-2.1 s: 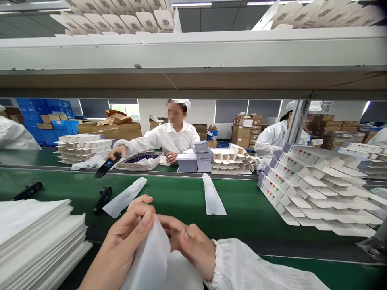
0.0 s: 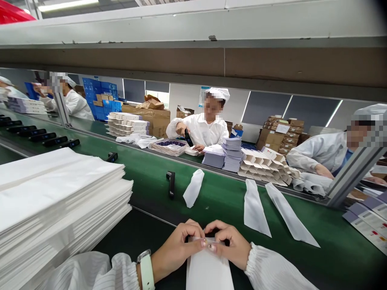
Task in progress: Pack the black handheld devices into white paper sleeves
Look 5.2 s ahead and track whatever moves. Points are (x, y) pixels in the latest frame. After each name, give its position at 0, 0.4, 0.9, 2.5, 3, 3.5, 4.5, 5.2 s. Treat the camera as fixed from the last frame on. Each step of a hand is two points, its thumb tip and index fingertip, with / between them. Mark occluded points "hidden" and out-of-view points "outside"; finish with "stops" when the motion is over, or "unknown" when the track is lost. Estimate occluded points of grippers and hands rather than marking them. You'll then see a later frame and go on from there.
black handheld device: (171, 184) (178, 179) (223, 196) hidden hidden hidden hidden hidden
white paper sleeve: (209, 267) (211, 267) (214, 267) hidden outside stops
white paper sleeve: hidden hidden hidden (212, 259) (209, 267) stops
left hand: (209, 241)/(199, 252) (214, 260)/(218, 258) (212, 241)/(210, 250) (207, 241)/(208, 240) (205, 233)/(204, 239) (210, 234)/(209, 234) (213, 238)/(201, 247) (210, 237)/(200, 245)
right hand: (211, 240)/(217, 250) (177, 191)/(175, 182) (220, 196)/(229, 175) unknown

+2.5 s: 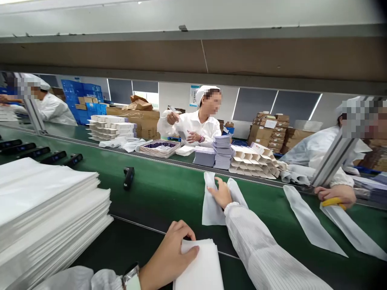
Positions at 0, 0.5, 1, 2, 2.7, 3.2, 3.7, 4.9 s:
black handheld device: (128, 177) (128, 177) (128, 177) (128, 177) (128, 177) (179, 185) (207, 206) hidden
white paper sleeve: (200, 266) (197, 274) (198, 275) (198, 274) (197, 272) (191, 277) (198, 276) (218, 199)
left hand: (195, 247)/(196, 245) (193, 239)/(191, 245) (197, 239)/(196, 239) (198, 244)/(186, 255) (196, 243)/(186, 253) (205, 259)/(200, 261) (201, 243)/(196, 250) (195, 245)/(196, 230)

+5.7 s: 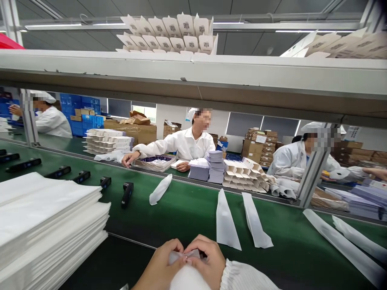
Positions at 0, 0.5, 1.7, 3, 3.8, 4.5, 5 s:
black handheld device: (127, 193) (127, 193) (127, 193) (207, 208) hidden hidden hidden
white paper sleeve: (189, 274) (189, 273) (188, 275) (194, 274) (196, 244) (281, 232) (281, 232)
left hand: (186, 254)/(184, 260) (191, 253)/(189, 256) (184, 245)/(175, 260) (191, 243)/(187, 258) (186, 194)/(186, 195) (188, 258)/(185, 260) (190, 259)/(189, 257)
right hand: (188, 258)/(185, 254) (192, 251)/(191, 253) (189, 257)/(194, 265) (203, 214)/(209, 191) (185, 263)/(182, 222) (200, 232)/(197, 222) (194, 256)/(193, 257)

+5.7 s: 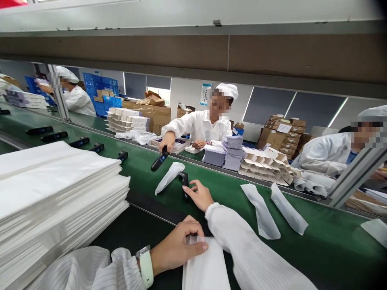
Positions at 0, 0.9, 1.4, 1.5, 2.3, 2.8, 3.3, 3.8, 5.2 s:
black handheld device: (184, 185) (222, 212) hidden hidden hidden hidden hidden hidden hidden
white paper sleeve: (206, 266) (211, 270) (221, 278) (221, 272) (240, 205) (317, 233) stops
black handheld device: (123, 157) (123, 157) (123, 157) (123, 157) (123, 157) (123, 157) (123, 157) (171, 174) hidden
white paper sleeve: hidden hidden hidden hidden (208, 268) (207, 271) (206, 274) (195, 274) (212, 198)
left hand: (208, 248)/(203, 250) (211, 235)/(208, 245) (224, 234)/(221, 246) (220, 226)/(215, 237) (204, 241)/(202, 242) (203, 234)/(203, 223) (206, 235)/(197, 247) (209, 250)/(207, 226) (199, 214)/(199, 209)
right hand: (185, 190)/(189, 186) (216, 205)/(216, 189) (235, 207)/(228, 240) (244, 210)/(223, 229) (240, 191)/(243, 184) (207, 237)/(206, 232) (208, 239)/(213, 243) (168, 186)/(170, 176) (211, 184)/(212, 178)

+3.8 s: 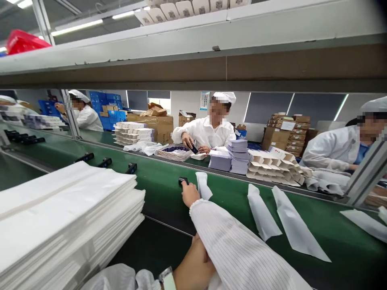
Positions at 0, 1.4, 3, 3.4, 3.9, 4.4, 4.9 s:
white paper sleeve: (216, 283) (225, 204) (247, 209) stops
black handheld device: (131, 168) (131, 168) (131, 168) (168, 188) (247, 211) (261, 257) hidden
white paper sleeve: hidden (231, 281) (232, 275) (232, 278) (232, 281) (233, 261) (229, 252)
left hand: (227, 258)/(222, 233) (214, 222)/(213, 217) (235, 264)/(231, 256) (233, 262)/(229, 259) (234, 255)/(229, 263) (234, 234)/(230, 238) (209, 179)/(209, 179)
right hand: (179, 194)/(180, 184) (222, 190)/(222, 183) (181, 202)/(181, 198) (183, 191)/(181, 187) (232, 205)/(234, 184) (238, 213)/(226, 220) (227, 210)/(225, 190)

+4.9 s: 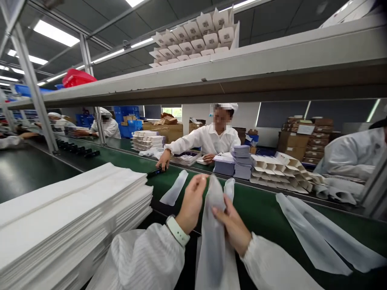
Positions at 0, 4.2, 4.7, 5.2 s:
white paper sleeve: (213, 234) (355, 235) stops

